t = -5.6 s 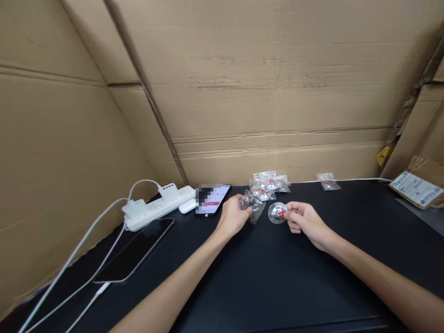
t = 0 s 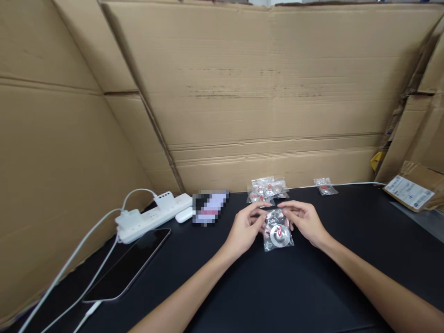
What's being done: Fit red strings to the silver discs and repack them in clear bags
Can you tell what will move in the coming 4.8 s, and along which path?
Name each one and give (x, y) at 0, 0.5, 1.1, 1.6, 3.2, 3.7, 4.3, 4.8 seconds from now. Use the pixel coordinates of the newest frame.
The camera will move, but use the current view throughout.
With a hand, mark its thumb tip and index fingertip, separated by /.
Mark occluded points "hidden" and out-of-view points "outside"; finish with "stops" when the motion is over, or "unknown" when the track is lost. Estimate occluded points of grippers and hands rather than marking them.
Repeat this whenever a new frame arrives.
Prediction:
pair of silver discs with red strings: (279, 236) (279, 235) (284, 235) (278, 230) (327, 188) stops
small clear plastic bag: (277, 230) (278, 231) (282, 232) (277, 227) (327, 186) stops
left hand: (271, 214)/(272, 208) (270, 215)/(273, 215) (273, 218)/(271, 229) (270, 213)/(271, 220) (269, 212)/(272, 219) (266, 214)/(268, 217) (263, 218)/(260, 206) (262, 208)/(263, 216)
right hand: (282, 210)/(279, 207) (280, 213)/(282, 208) (279, 217)/(278, 220) (285, 210)/(282, 214) (334, 185)/(337, 187) (334, 185)/(336, 183) (278, 200)/(274, 190) (268, 201)/(261, 200)

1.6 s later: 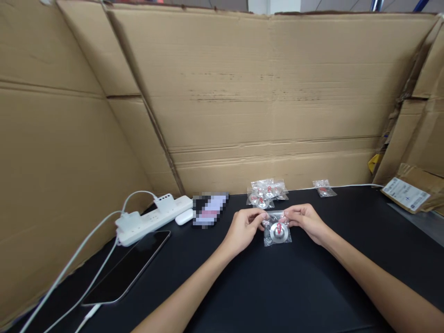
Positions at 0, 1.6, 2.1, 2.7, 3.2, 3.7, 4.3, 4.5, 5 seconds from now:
pair of silver discs with red strings: (279, 231) (326, 190) stops
small clear plastic bag: (277, 228) (326, 188) stops
small clear plastic bag: hidden hidden hidden (262, 201) (258, 202) (264, 208) (269, 219) (270, 218) (264, 216)
silver disc: hidden hidden hidden hidden hidden (265, 208) (267, 217) (269, 218) (261, 216)
left hand: (271, 214)/(271, 221) (270, 214)/(272, 220) (266, 216)/(269, 219) (263, 220)/(261, 207) (262, 210)/(263, 217) (269, 211)/(270, 219) (265, 221)/(270, 230) (265, 214)/(268, 218) (269, 215)/(265, 207)
right hand: (285, 212)/(282, 216) (333, 187)/(336, 189) (334, 187)/(336, 185) (279, 202)/(274, 192) (268, 203)/(261, 201) (271, 225)/(260, 226) (277, 208)/(275, 199) (277, 210)/(276, 210) (272, 213)/(277, 204)

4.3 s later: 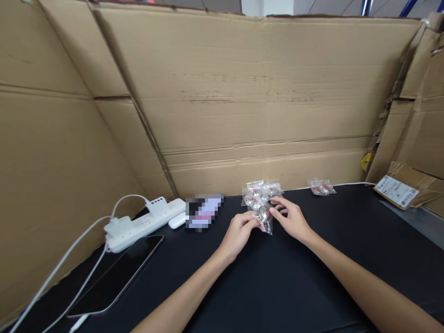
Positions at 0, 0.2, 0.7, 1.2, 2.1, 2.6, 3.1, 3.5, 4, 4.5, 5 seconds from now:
small clear plastic bag: (264, 220) (265, 219) (259, 217) (261, 211) (258, 219) (247, 224) (231, 217) stops
silver disc: (262, 217) (264, 219) (256, 217) (254, 212) (276, 207) (272, 219) (267, 219) (261, 218) (261, 220) (263, 224) (266, 229)
silver disc: hidden hidden hidden hidden (277, 208) (278, 214) (276, 215) (282, 216) (283, 217) stops
red string loop: hidden hidden hidden hidden hidden (270, 223) (262, 222) (257, 220) (265, 213) (272, 206) (279, 233)
left hand: (260, 222)/(265, 230) (260, 215)/(263, 219) (264, 215)/(260, 208) (259, 212)/(254, 206) (252, 208)/(252, 210) (267, 224)/(268, 205) (270, 227)/(272, 208) (260, 215)/(262, 211) (264, 218)/(266, 213) (261, 219)/(264, 217) (264, 223)/(266, 222)
right hand: (272, 209)/(270, 199) (272, 210)/(271, 210) (267, 214)/(273, 205) (276, 208)/(274, 208) (279, 203)/(281, 206) (272, 209)/(273, 212) (271, 206)/(271, 217) (279, 208)/(279, 213) (266, 222)/(259, 221) (276, 203)/(279, 208) (287, 215)/(285, 219)

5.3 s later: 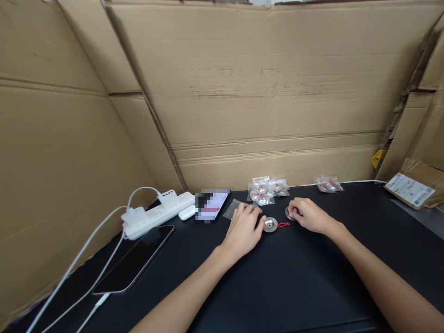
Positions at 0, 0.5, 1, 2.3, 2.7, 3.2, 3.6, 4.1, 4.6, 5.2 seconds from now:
silver disc: (270, 225) hidden hidden (265, 219) (267, 219) (266, 217) (271, 214) stops
red string loop: (291, 212) (286, 211) (288, 207) (281, 217) (283, 207) (276, 210) (277, 210) (275, 210) (278, 211) (281, 211)
left hand: (265, 215)/(265, 216) (284, 240)/(286, 213) (283, 239)/(286, 216) (271, 216)/(269, 214) (275, 217)/(269, 219) (275, 214)/(271, 217) (277, 215)/(280, 214) (276, 216)/(280, 213) (276, 214)/(282, 214) (276, 214)/(284, 211)
right hand: (294, 212)/(293, 217) (289, 209)/(290, 212) (287, 199)/(289, 204) (284, 215)/(286, 219) (282, 207)/(280, 208) (276, 213)/(273, 210) (278, 210)/(277, 211) (276, 208)/(274, 215) (274, 214)/(272, 212) (278, 212)/(277, 216)

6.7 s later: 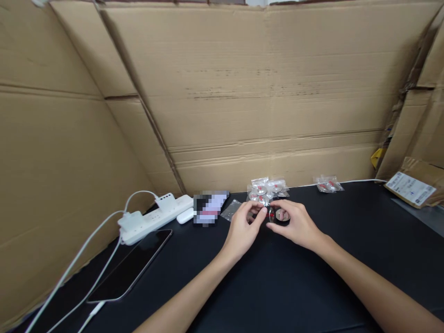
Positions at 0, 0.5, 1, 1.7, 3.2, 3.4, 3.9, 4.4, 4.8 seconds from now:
silver disc: (271, 214) (267, 224) (263, 226) stops
silver disc: (282, 215) (284, 214) (273, 215) (261, 213) (270, 219) (270, 215) (266, 214) (266, 221) (280, 209)
red string loop: (285, 233) (285, 233) (285, 233) (278, 223) hidden (278, 215) (271, 216) (268, 220) (279, 210)
red string loop: (272, 215) (267, 225) (265, 225) stops
left hand: (268, 210)/(268, 209) (267, 220)/(267, 224) (268, 215)/(269, 221) (263, 208)/(265, 214) (272, 217)/(275, 220) (269, 212)/(275, 216) (271, 217)/(268, 218) (271, 218)/(268, 222) (261, 216)/(262, 213)
right hand: (271, 224)/(269, 207) (288, 208)/(288, 205) (275, 209)/(279, 209) (279, 221)/(281, 226) (277, 219)/(275, 222) (276, 215)/(274, 219) (269, 222)/(267, 217) (265, 227)/(271, 224) (276, 207)/(276, 208)

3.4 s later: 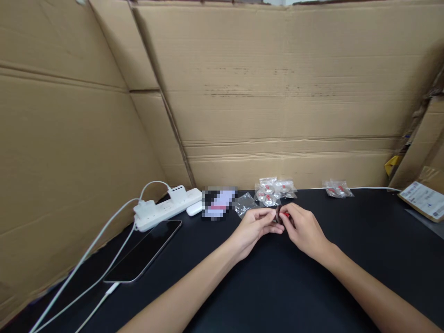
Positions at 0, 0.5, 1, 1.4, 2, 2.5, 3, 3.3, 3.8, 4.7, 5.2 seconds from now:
silver disc: (269, 225) (269, 225) (269, 225) (269, 225) (269, 221) (272, 216) (272, 207) (273, 206) (277, 207) (274, 211) (274, 221)
silver disc: (278, 215) (274, 213) (274, 220) (288, 209) (284, 211) (276, 210) (275, 204) (275, 204) (279, 206) (277, 211) (279, 219)
red string loop: (287, 216) (280, 216) (277, 219) (289, 210) (284, 210) (281, 201) (279, 202) (278, 202) (281, 205) (282, 212) hidden
red string loop: (269, 225) (269, 225) (269, 225) (269, 225) (268, 222) hidden hidden hidden (274, 207) (268, 211) hidden
left hand: (278, 212)/(282, 216) (278, 217)/(275, 218) (278, 218)/(275, 222) (268, 216)/(268, 212) (272, 221)/(272, 219) (275, 211)/(279, 213) (273, 207)/(277, 204) (272, 206)/(277, 201) (273, 206)/(277, 196) (281, 214)/(279, 202) (277, 226)/(281, 213)
right hand: (283, 215)/(280, 219) (276, 221)/(275, 216) (273, 226)/(278, 224) (284, 207)/(283, 209) (283, 205)/(278, 209) (278, 215)/(271, 199) (278, 215)/(275, 196) (277, 214)/(275, 195) (277, 214)/(274, 196) (284, 206)/(286, 214) (269, 215)/(282, 221)

